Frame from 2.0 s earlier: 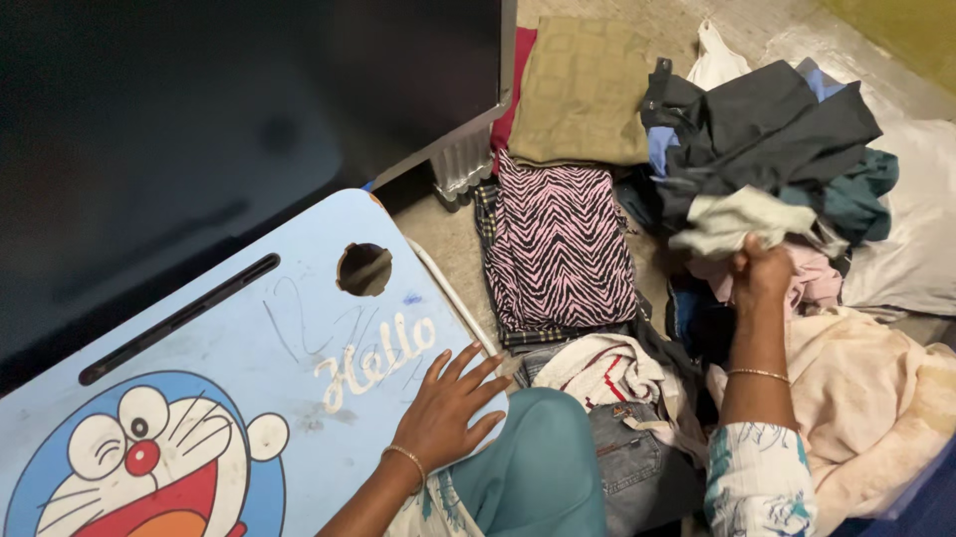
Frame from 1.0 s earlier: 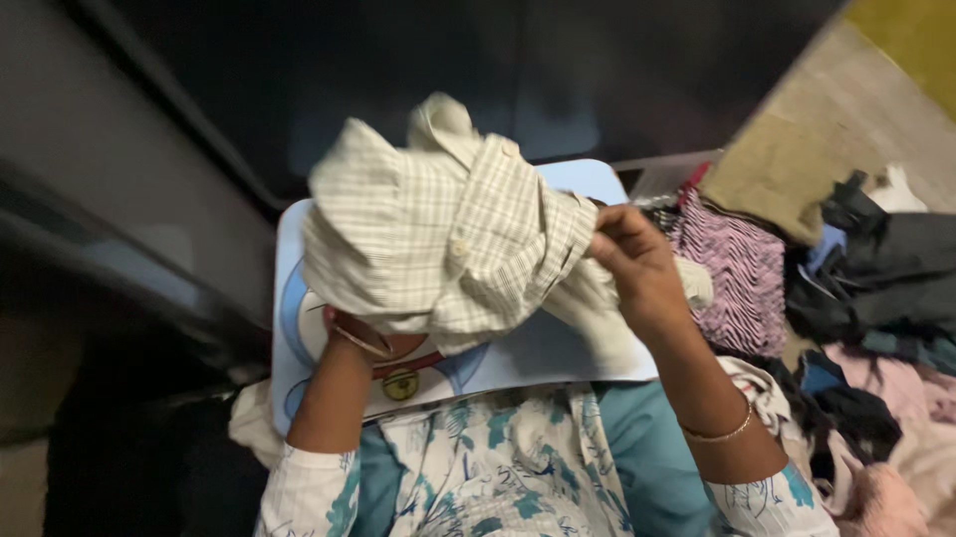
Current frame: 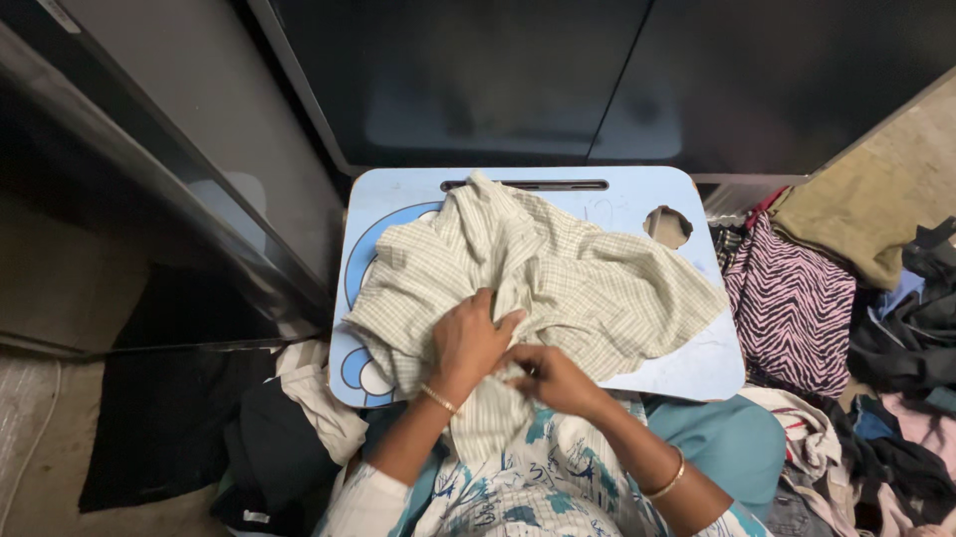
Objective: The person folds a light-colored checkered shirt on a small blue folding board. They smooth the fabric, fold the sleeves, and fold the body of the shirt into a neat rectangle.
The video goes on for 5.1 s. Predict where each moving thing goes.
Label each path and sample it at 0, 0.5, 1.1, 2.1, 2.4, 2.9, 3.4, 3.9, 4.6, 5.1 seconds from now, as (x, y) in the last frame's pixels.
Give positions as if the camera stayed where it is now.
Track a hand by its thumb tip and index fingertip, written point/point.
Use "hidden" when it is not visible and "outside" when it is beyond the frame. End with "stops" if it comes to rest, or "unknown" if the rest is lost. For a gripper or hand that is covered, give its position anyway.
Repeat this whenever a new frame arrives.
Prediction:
light checkered shirt: (530, 291) (517, 295) (479, 173) (538, 305) (528, 284) (525, 253) (551, 306) (552, 176) (549, 261) (544, 260)
left hand: (521, 314)/(490, 300) (416, 244)/(435, 244) (122, 65)/(147, 107) (418, 262)/(411, 259) (379, 214)/(387, 215) (381, 140)/(381, 128) (504, 283)/(523, 247) (386, 58)/(380, 51) (428, 357)/(432, 333) (469, 348)/(469, 335)
right hand: (508, 386)/(498, 371) (536, 336)/(576, 268) (808, 116)/(813, 114) (589, 343)/(602, 285) (628, 327)/(622, 294) (682, 212)/(694, 190) (651, 203)/(643, 176) (735, 15)/outside (647, 373)/(626, 341) (502, 397)/(498, 338)

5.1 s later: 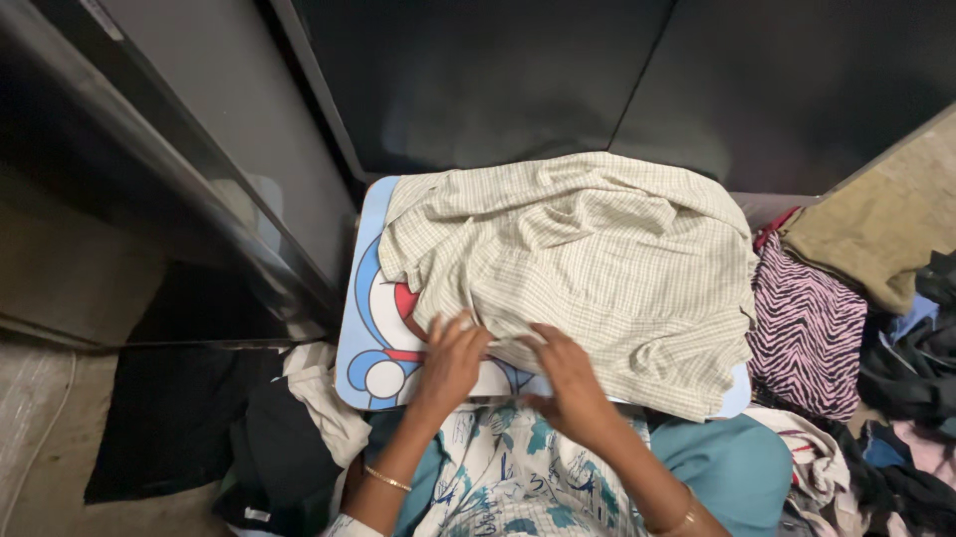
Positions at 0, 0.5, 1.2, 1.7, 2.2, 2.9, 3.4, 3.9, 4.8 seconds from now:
light checkered shirt: (575, 268) (587, 279) (595, 291) (592, 295) (603, 306) (611, 296) stops
left hand: (488, 348)/(490, 334) (477, 347)/(499, 332) (511, 378)/(532, 373) (517, 392)/(539, 387) (558, 390)/(561, 375) (558, 377)/(561, 364) (540, 377)/(560, 359) (541, 364)/(560, 346) (570, 378)/(582, 364)
right hand: (517, 400)/(520, 341) (576, 387)/(574, 359) (592, 466)/(578, 408) (558, 421)/(552, 380) (611, 420)/(605, 381) (623, 415)/(603, 370) (607, 428)/(590, 371) (610, 418)/(594, 375) (568, 425)/(579, 352)

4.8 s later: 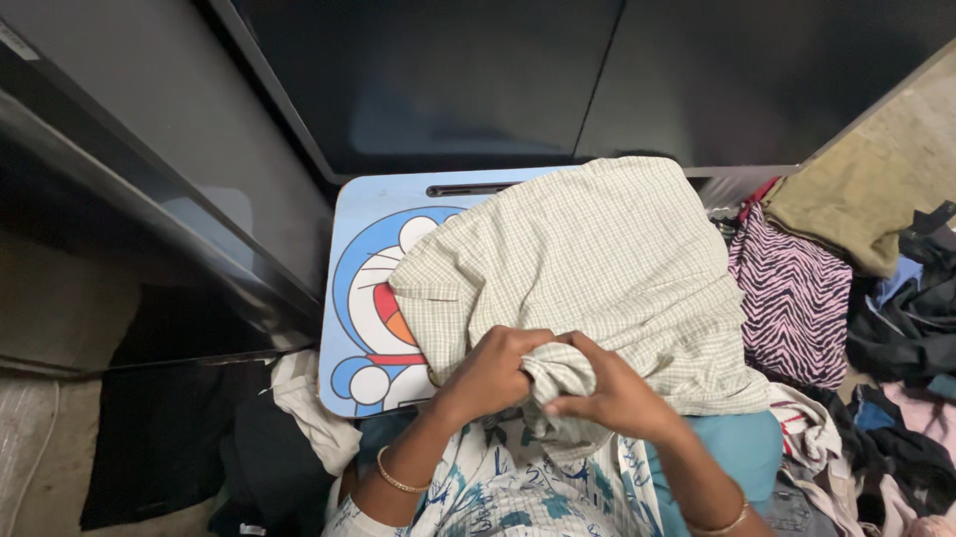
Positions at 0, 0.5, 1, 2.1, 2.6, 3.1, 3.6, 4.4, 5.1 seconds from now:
left hand: (546, 367)/(558, 352) (537, 377)/(545, 353) (533, 396)/(544, 368) (528, 350)/(539, 326) (527, 344)/(541, 321) (526, 341)/(538, 315) (522, 340)/(524, 319) (550, 368)/(537, 317) (548, 362)/(541, 320)
right hand: (550, 414)/(558, 339) (597, 370)/(576, 333) (605, 368)/(582, 339) (584, 369)/(564, 343) (574, 377)/(554, 348) (573, 361)/(556, 342) (560, 367)/(553, 333) (566, 349)/(560, 327) (585, 327)/(596, 317)

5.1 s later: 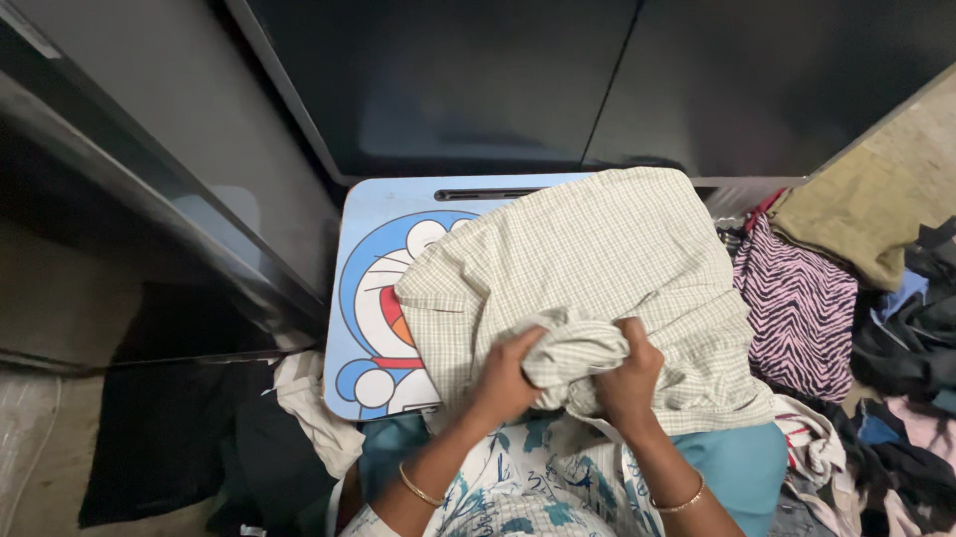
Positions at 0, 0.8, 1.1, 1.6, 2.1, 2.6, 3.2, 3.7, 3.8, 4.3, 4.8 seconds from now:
light checkered shirt: (589, 288) (588, 291) (581, 311) (560, 305) (558, 297) (570, 304) (518, 220) (544, 292) (539, 295) (543, 300) (552, 306)
left hand: (556, 372)/(551, 330) (542, 388)/(545, 363) (444, 360)/(436, 347) (354, 323)/(338, 279) (600, 424)/(625, 377) (552, 382)/(564, 369) (387, 212)/(385, 200) (524, 388)/(542, 371) (537, 401)/(555, 382) (535, 380)/(559, 372) (524, 365)/(552, 358)
right hand: (594, 338)/(606, 329) (606, 324)/(605, 308) (732, 285)/(727, 275) (641, 281)/(663, 248) (617, 411)/(633, 372) (590, 426)/(598, 385) (676, 172)/(652, 133) (605, 416)/(607, 318) (582, 457)/(564, 364) (583, 437)/(594, 400) (614, 453)/(608, 398)

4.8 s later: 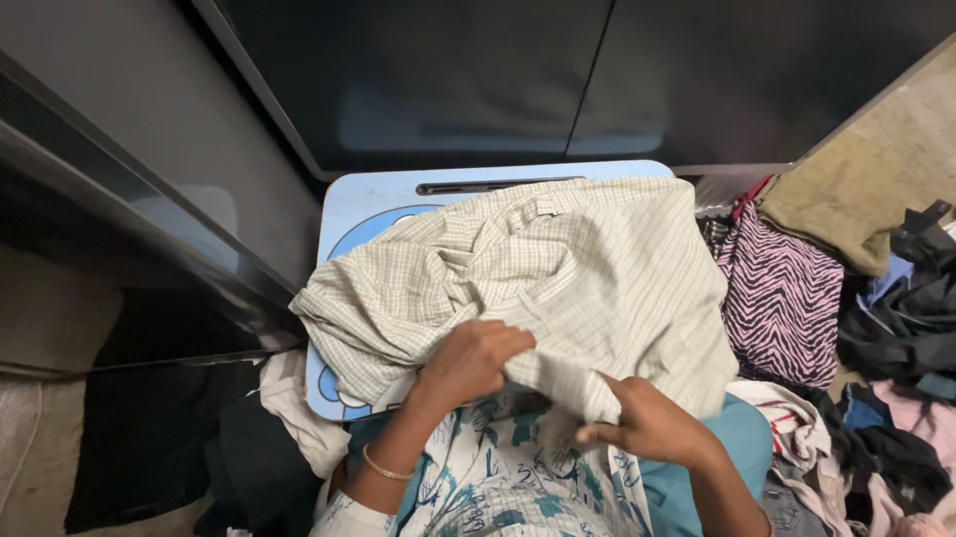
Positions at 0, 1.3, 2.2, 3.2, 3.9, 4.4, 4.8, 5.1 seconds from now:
light checkered shirt: (530, 294) (527, 176) (527, 272) stops
left hand: (502, 354)/(530, 346) (499, 85)/(508, 75) (498, 349)/(527, 326) (524, 337)/(533, 295) (526, 347)/(533, 323) (518, 337)/(531, 309) (513, 355)/(520, 329) (496, 302)/(498, 269)
right hand: (594, 439)/(589, 384) (658, 82)/(646, 83) (635, 353)/(594, 322) (607, 307)/(584, 280) (593, 308)/(578, 292) (603, 309)/(589, 285) (589, 298)/(574, 281) (567, 340)/(560, 328)

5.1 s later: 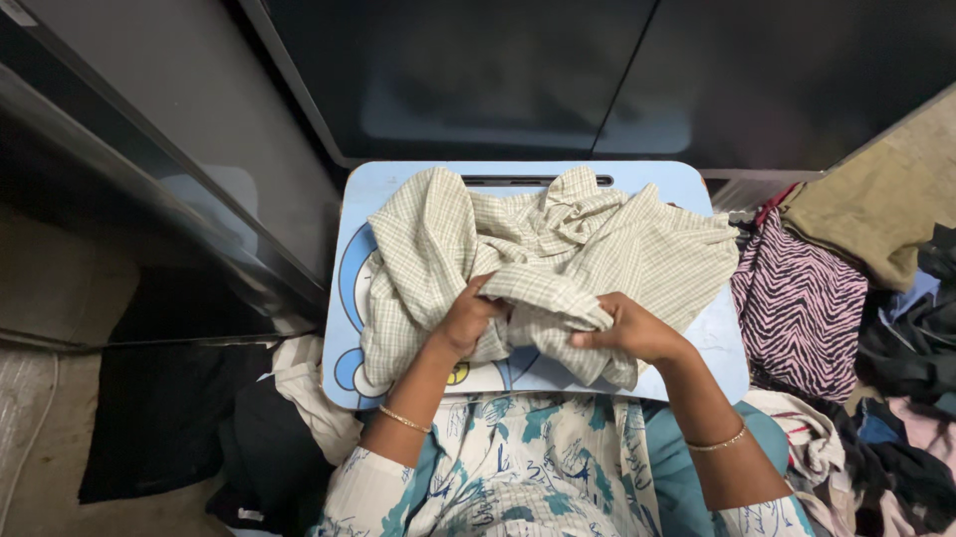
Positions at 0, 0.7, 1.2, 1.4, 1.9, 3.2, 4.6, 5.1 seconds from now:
left hand: (510, 303)/(513, 270) (536, 347)/(533, 306) (544, 340)/(528, 314) (520, 318)/(533, 300) (550, 351)/(549, 304) (524, 309)/(535, 273) (556, 319)/(536, 284) (515, 299)/(526, 281)
right hand: (580, 345)/(574, 332) (600, 300)/(584, 274) (599, 317)/(587, 274) (603, 343)/(621, 236) (583, 324)/(568, 306) (562, 336)/(553, 324) (579, 308)/(585, 270) (560, 358)/(548, 327)

